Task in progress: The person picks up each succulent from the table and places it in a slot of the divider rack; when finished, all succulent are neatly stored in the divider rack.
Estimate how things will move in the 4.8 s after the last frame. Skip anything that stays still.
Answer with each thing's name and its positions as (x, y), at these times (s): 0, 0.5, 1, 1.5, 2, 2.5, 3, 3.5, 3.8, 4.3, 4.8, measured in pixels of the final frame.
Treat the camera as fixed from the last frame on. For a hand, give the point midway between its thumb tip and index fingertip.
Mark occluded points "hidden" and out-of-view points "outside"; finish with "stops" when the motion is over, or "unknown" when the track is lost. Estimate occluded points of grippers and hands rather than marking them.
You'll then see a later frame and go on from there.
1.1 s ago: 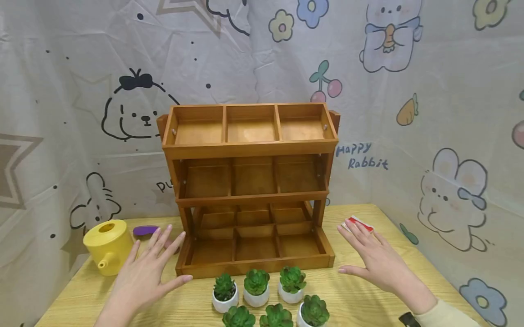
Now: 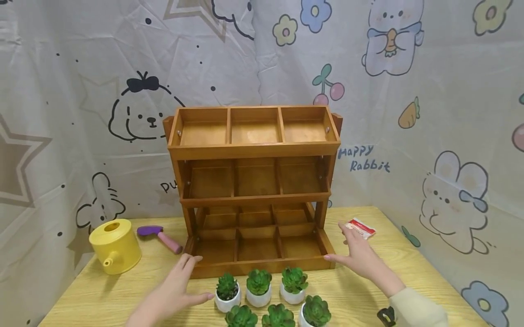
small dark succulent in white pot: (228, 293) (228, 293) (228, 293) (227, 292) (228, 292) (228, 292) (228, 292) (226, 291) (222, 284) (215, 254) (213, 247)
left hand: (211, 272) (218, 286) (226, 292) (230, 294) (232, 290) (233, 290) (232, 291) (231, 289) (228, 282) (217, 252) (215, 246)
right hand: (330, 237) (323, 245) (320, 248) stops

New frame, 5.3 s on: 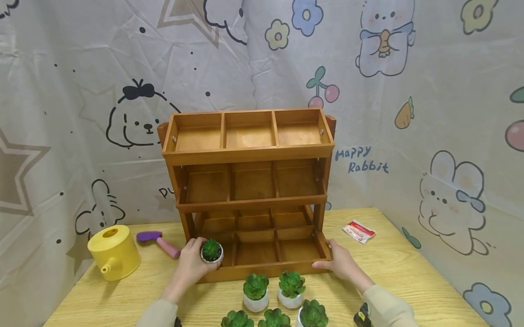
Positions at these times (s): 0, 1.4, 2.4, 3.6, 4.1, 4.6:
left hand: (215, 251) (214, 255) (215, 255) (231, 258) (253, 285) (255, 289)

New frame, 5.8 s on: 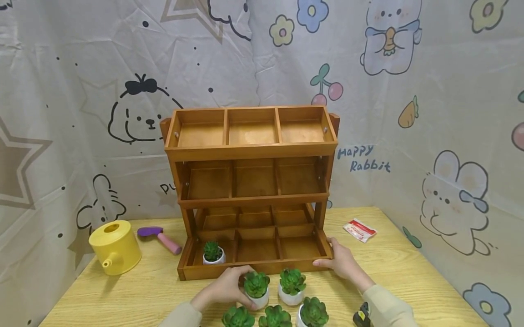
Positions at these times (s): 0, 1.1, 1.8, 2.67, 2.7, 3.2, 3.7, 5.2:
green succulent in white pot: (257, 290) (256, 263) (258, 243) (260, 246) stops
left hand: (258, 289) (259, 261) (259, 243) (262, 246) stops

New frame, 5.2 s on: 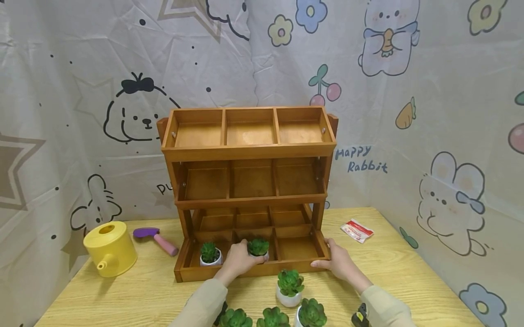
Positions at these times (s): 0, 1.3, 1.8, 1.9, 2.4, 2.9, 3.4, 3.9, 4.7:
green succulent in white pot: (236, 320) (236, 320) (236, 320) (236, 320) (236, 320) (236, 320) (235, 320) (235, 320) (247, 294)
left hand: (257, 248) (258, 247) (249, 242) (249, 248) (245, 302) (242, 321) (242, 323) (243, 322) (253, 291)

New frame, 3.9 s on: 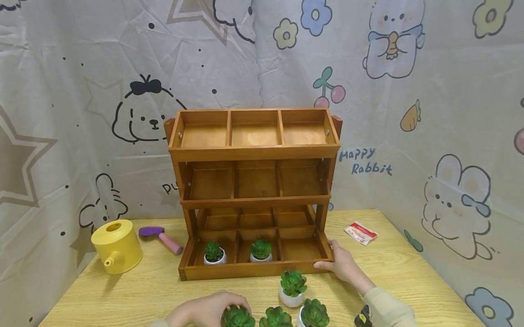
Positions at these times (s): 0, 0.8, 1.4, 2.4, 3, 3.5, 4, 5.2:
green succulent in white pot: (238, 319) (250, 294) (263, 269) (287, 244) (299, 243) (304, 244) stops
left hand: (246, 321) (256, 291) (267, 266) (290, 242) (301, 240) stops

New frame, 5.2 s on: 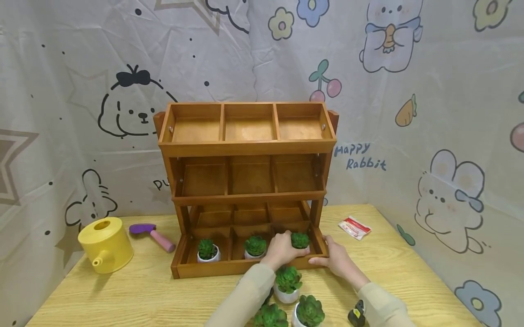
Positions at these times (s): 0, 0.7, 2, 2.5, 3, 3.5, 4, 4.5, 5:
leafy succulent in white pot: (287, 284) (287, 284) (287, 284) (287, 285) (288, 285) (287, 286) (283, 282) (273, 267) (244, 235)
left hand: (298, 240) (299, 241) (292, 269) (286, 280) (288, 282) (289, 283) (285, 280) (275, 266) (247, 234)

